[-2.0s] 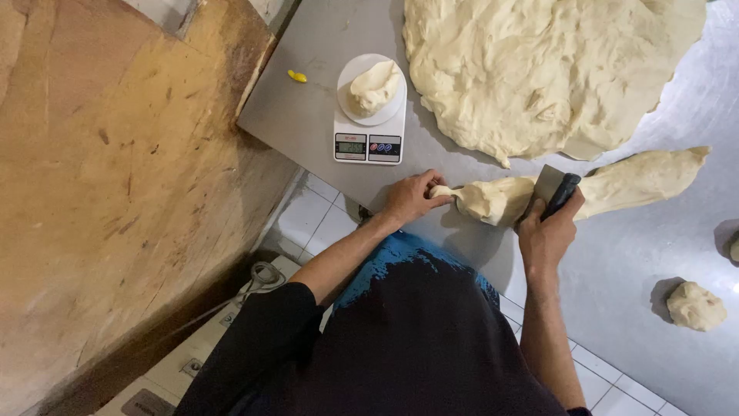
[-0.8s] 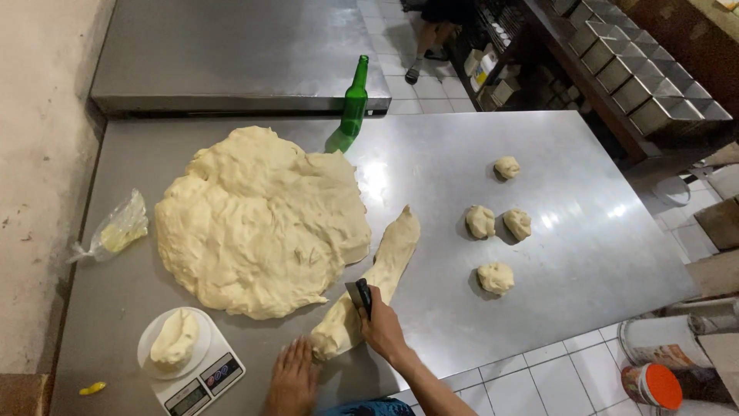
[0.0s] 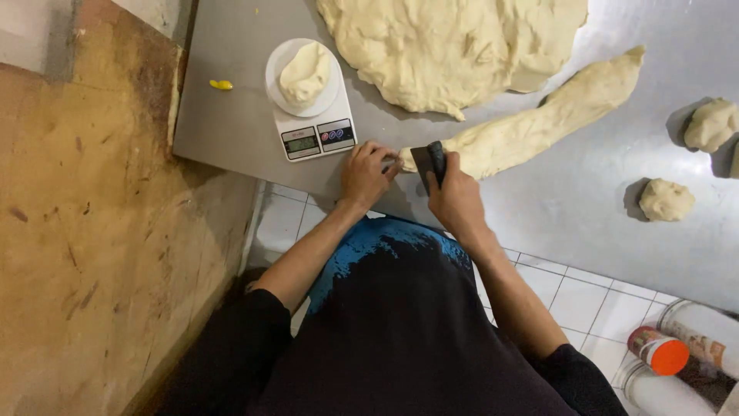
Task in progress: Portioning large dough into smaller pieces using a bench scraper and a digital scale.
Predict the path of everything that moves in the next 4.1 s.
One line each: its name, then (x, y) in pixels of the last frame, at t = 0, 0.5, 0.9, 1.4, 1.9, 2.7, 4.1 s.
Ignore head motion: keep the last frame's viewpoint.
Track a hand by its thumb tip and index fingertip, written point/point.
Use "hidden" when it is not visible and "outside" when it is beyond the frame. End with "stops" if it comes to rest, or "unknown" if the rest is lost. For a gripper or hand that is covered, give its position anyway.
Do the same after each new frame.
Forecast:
bench scraper with black handle: (430, 163) (407, 145) (422, 175) (403, 170) (421, 171) (486, 151) (492, 145)
left hand: (401, 163)/(395, 155) (397, 164)/(388, 152) (389, 181)/(389, 172) (388, 184)/(388, 172) (294, 116)/(292, 110) (246, 127)/(239, 119) (333, 90)/(287, 47)
right hand: (430, 174)/(445, 160) (405, 161)/(418, 147) (424, 187)/(437, 170) (413, 187)/(420, 173) (422, 183)/(436, 163) (488, 140)/(490, 139) (394, 97)/(394, 84)

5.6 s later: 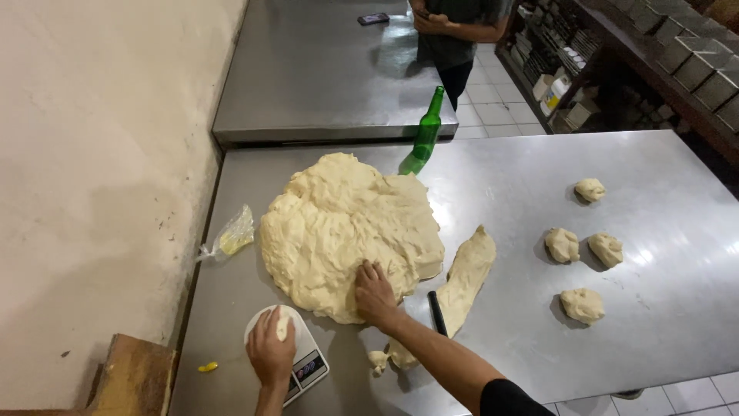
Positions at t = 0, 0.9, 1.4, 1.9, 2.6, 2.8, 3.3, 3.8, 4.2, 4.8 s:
bench scraper with black handle: (427, 314) (427, 314) (427, 323) (469, 323) (468, 312) (465, 318) (409, 354) (397, 344) (425, 388) (454, 364)
long dough strip: (457, 295) (463, 296) (463, 291) (472, 287) (469, 285) (456, 306) (443, 306) stops
oval dough portion: (279, 327) (551, 331) (703, 267) hidden hidden hidden hidden hidden hidden hidden
round dough portion: hidden hidden hidden hidden hidden hidden hidden (385, 376) (378, 388) (276, 350)
left hand: (289, 323)/(274, 310) (428, 351)/(414, 325) (411, 377)/(398, 340) (413, 355)/(411, 345) (428, 360)/(434, 327) (402, 391)/(412, 370) (408, 396)/(397, 375) (398, 413)/(391, 393) (395, 406)/(386, 370) (310, 369)/(277, 339)
right hand: (357, 293)/(358, 283) (590, 333)/(557, 319) (442, 334)/(463, 330) (472, 322)/(475, 324) (464, 303)/(467, 311) (463, 310)/(467, 318) (411, 360)/(419, 346) (398, 357)/(408, 344) (427, 386)/(437, 374) (450, 357)/(461, 350)

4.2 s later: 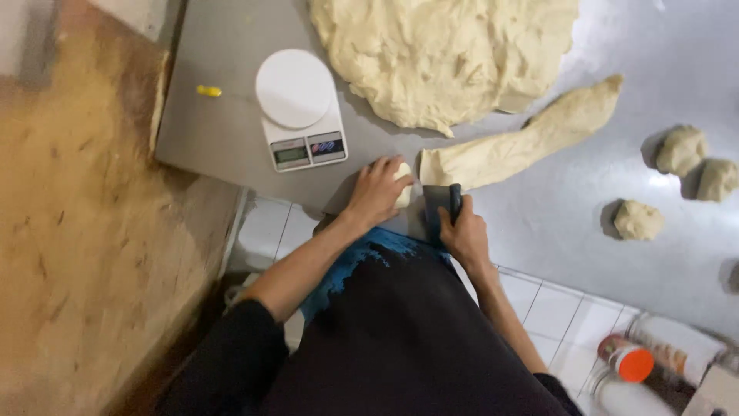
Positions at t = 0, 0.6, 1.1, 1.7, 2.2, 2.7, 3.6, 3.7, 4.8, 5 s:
bench scraper with black handle: (442, 208) (493, 215) (507, 205) (505, 199) (445, 170) (450, 189) (499, 189) (501, 193) (502, 188) (501, 186)
long dough strip: (525, 146) (525, 146) (545, 155) stops
round dough portion: (401, 185) (308, 83) (311, 88) stops
left hand: (405, 205)/(416, 171) (339, 125)/(314, 64) (452, 167)/(450, 148) (394, 166)/(400, 155) (427, 176)/(419, 174) (370, 124)/(364, 111) (465, 188)/(450, 177) (463, 186)/(444, 170) (427, 177)/(425, 171) (425, 179)/(420, 173)
right hand: (445, 207)/(461, 203) (493, 204)/(507, 204) (509, 193)/(518, 189) (506, 188)/(522, 181) (439, 180)/(458, 172) (446, 194)/(468, 188) (504, 179)/(506, 173) (505, 181)/(505, 173) (506, 178)/(516, 175) (505, 179)/(523, 172)

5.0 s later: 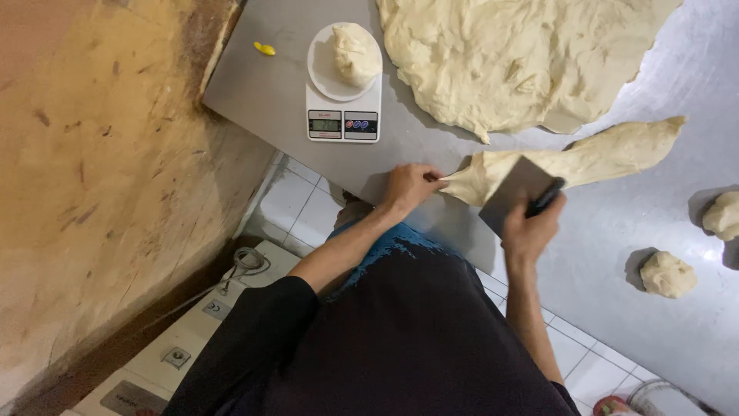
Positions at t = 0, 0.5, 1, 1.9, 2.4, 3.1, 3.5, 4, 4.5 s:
bench scraper with black handle: (521, 196) (455, 180) (451, 192) (479, 216) (527, 181) (501, 181) (508, 182) (525, 180) (527, 173)
left hand: (445, 183)/(441, 177) (440, 181)/(431, 178) (421, 163)/(418, 163) (309, 61)/(311, 54) (347, 133)/(286, 103) (372, 133)/(303, 96) (319, 113)/(265, 96) (276, 76)/(257, 55) (393, 139)/(394, 131)
right hand: (525, 192)/(545, 189) (450, 191)/(468, 181) (455, 201)/(473, 187) (481, 210)/(494, 204) (519, 190)/(539, 183) (507, 187)/(536, 182) (517, 198)/(558, 189) (517, 202)/(535, 188) (478, 198)/(481, 190)

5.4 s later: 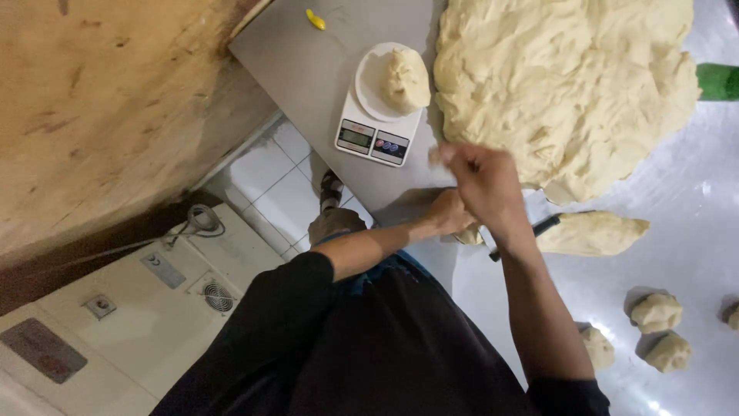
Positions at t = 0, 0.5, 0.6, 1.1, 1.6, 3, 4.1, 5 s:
long dough strip: (560, 235) (575, 220) stops
round dough portion: (406, 80) (420, 90) (415, 77) stops
left hand: (488, 211)/(486, 194) (313, 172)/(314, 158) (282, 158)/(283, 145) (306, 80)/(311, 68) (313, 104)/(317, 93) (308, 109)/(313, 100) (330, 65)/(331, 64) (436, 105)/(457, 67)
right hand: (446, 167)/(437, 163) (425, 89)/(431, 86) (442, 86)/(446, 91) (508, 130)/(509, 134) (430, 166)/(431, 170) (428, 47)/(433, 41) (517, 96)/(516, 78) (438, 87)/(439, 78)

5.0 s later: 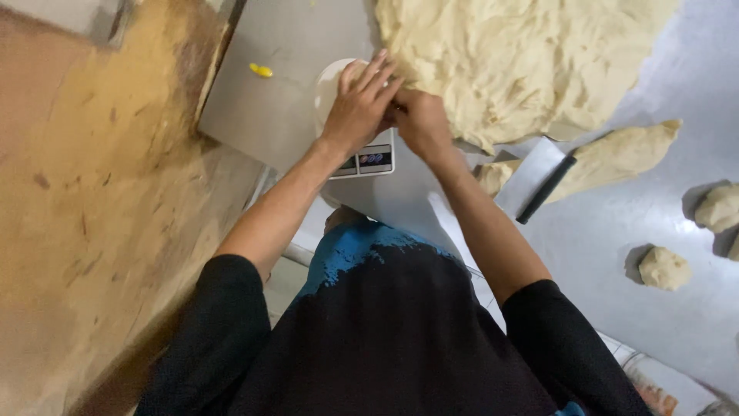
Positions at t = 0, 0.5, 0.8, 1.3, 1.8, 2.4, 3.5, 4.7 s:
bench scraper with black handle: (537, 180) (537, 180) (537, 180) (537, 180) (537, 180) (537, 180) (523, 171) (499, 186)
long dough strip: (587, 165) (587, 165) (587, 165) (587, 165) (587, 165) (587, 165) (587, 170) (572, 168)
round dough portion: (367, 92) (384, 107) (385, 100) (378, 92) (378, 92) (368, 104) (730, 318) (730, 318)
left hand: (398, 122)/(402, 78) (414, 130)/(406, 119) (412, 105)/(406, 107) (259, 115)/(262, 101) (284, 175)/(274, 162) (382, 170)/(334, 129) (483, 203)/(479, 174) (458, 216)/(473, 197)
right hand: (391, 110)/(389, 100) (419, 125)/(419, 119) (523, 103)/(512, 84) (490, 93)/(497, 88) (509, 85)/(504, 76) (369, 119)/(355, 96) (517, 201)/(529, 205) (498, 202)/(517, 186)

